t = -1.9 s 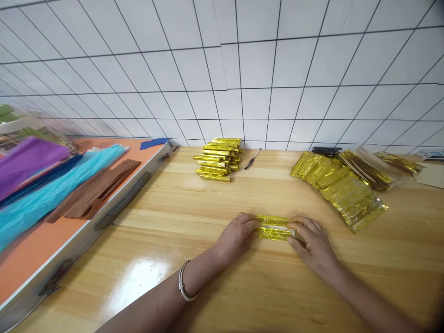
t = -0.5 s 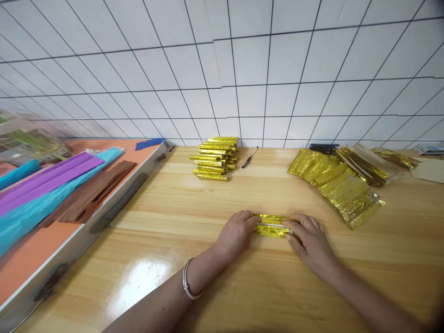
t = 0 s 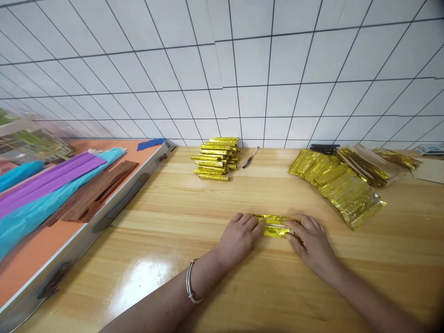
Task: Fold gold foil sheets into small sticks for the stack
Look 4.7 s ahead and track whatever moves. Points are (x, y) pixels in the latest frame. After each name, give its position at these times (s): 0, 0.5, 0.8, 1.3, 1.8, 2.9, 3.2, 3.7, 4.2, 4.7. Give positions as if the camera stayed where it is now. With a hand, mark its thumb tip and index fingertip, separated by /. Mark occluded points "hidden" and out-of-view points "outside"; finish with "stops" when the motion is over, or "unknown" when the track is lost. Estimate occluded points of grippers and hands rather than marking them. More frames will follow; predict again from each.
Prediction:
left hand: (258, 232)/(267, 222) (262, 235)/(269, 225) (264, 236)/(270, 226) (246, 234)/(261, 223) (257, 242)/(266, 234) (252, 231)/(257, 232) (252, 232)/(256, 233) stops
right hand: (291, 235)/(284, 224) (293, 233)/(285, 224) (275, 241)/(270, 220) (274, 249)/(273, 222) (274, 250)/(273, 222) (287, 236)/(277, 228) (287, 238)/(277, 228) (288, 238)/(277, 229) (288, 238)/(277, 230) (293, 235)/(282, 228)

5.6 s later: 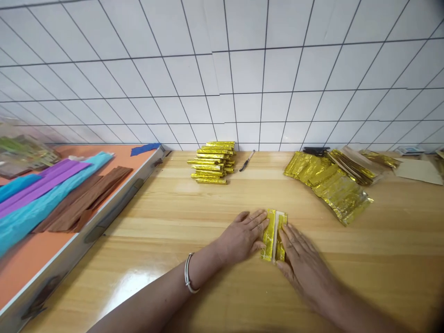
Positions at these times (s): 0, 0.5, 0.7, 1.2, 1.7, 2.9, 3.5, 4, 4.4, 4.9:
folded gold foil sheet: (275, 235) (272, 234) (272, 234) (273, 236) (272, 231) (274, 230) (270, 229) stops
left hand: (266, 246)/(272, 222) (265, 248)/(272, 225) (266, 251)/(273, 226) (267, 265)/(274, 255) (272, 266)/(270, 258) (272, 254)/(274, 255) (271, 250)/(271, 252) (268, 250)/(268, 252) (268, 250)/(268, 254) (276, 268)/(276, 261)
right hand: (282, 258)/(281, 230) (279, 250)/(274, 228) (280, 257)/(275, 230) (298, 266)/(284, 256) (294, 258)/(285, 252) (285, 253)/(281, 254) (284, 251)/(283, 253) (283, 248)/(284, 251) stops

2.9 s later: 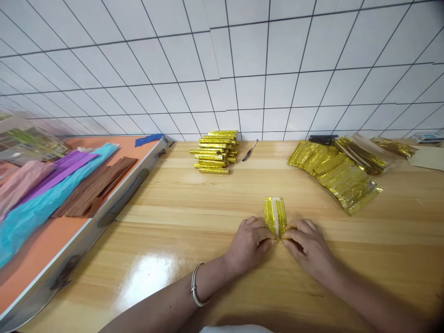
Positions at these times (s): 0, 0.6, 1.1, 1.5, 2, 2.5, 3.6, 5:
folded gold foil sheet: (276, 218) (272, 217) (272, 217) (271, 216) (271, 217) (271, 218) (275, 223) (268, 223)
left hand: (274, 241)/(275, 241) (272, 237)/(272, 239) (269, 237)/(270, 238) (270, 237)/(269, 240) (277, 253)/(278, 248) (279, 264)/(281, 248) (262, 211)/(269, 209) (257, 219)/(265, 209)
right hand: (287, 240)/(283, 241) (286, 238)/(285, 240) (286, 235)/(286, 238) (285, 235)/(287, 237) (287, 235)/(287, 236) (287, 233)/(286, 232) (290, 237)/(281, 233) (278, 218)/(265, 205)

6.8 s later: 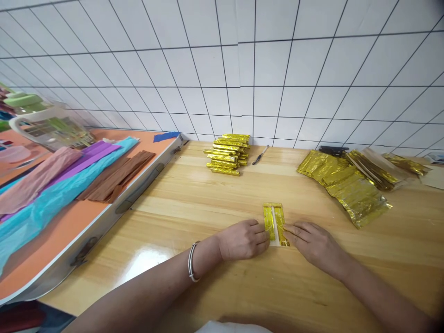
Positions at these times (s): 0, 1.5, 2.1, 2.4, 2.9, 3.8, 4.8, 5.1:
left hand: (267, 246)/(265, 243) (271, 240)/(270, 241) (267, 238)/(266, 240) (268, 237)/(267, 237) (273, 262)/(274, 256) (264, 265)/(277, 251) (272, 242)/(277, 213) (266, 232)/(280, 210)
right hand: (297, 240)/(284, 235) (291, 239)/(287, 238) (288, 233)/(289, 238) (288, 234)/(293, 237) (293, 233)/(291, 233) (291, 264)/(282, 243) (286, 268)/(275, 250) (290, 231)/(281, 214)

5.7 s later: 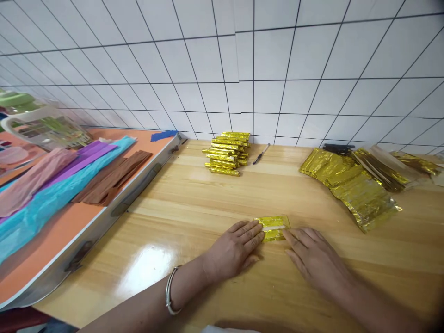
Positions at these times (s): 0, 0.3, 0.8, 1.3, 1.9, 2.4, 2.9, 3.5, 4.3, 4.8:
folded gold foil sheet: (273, 228) (269, 224) (267, 221) (268, 221) (275, 223) stops
left hand: (260, 260)/(267, 236) (256, 239)/(269, 229) (256, 239)/(269, 222) (260, 230)/(271, 217) (261, 230)/(269, 214) (262, 233)/(267, 212) (259, 231)/(255, 230) (258, 231)/(257, 231) (255, 229)/(260, 225) (254, 232)/(259, 230)
right hand: (289, 249)/(283, 232) (281, 251)/(273, 224) (274, 250)/(268, 219) (274, 251)/(268, 220) (298, 241)/(292, 230) (296, 241)/(289, 235) (294, 238)/(290, 237) (294, 230)/(291, 230) stops

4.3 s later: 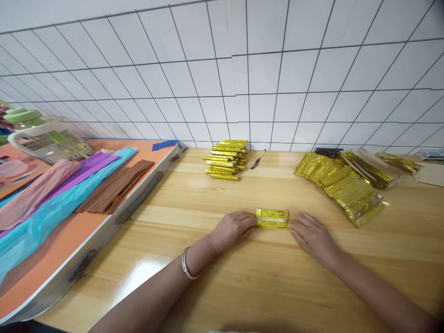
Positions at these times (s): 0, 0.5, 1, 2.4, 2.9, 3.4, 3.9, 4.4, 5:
left hand: (256, 228)/(261, 224) (255, 232)/(259, 230) (255, 230)/(260, 229) (256, 224)/(255, 228) (257, 223)/(253, 222) (256, 228)/(270, 227) (263, 233)/(274, 230) (257, 236)/(269, 231) (260, 230)/(264, 232)
right hand: (292, 229)/(288, 228) (293, 230)/(289, 229) (293, 230)/(289, 230) (291, 228)/(293, 232) (291, 227)/(296, 228) (293, 228)/(284, 221) (300, 236)/(277, 230) (309, 241)/(289, 233) (297, 237)/(291, 234)

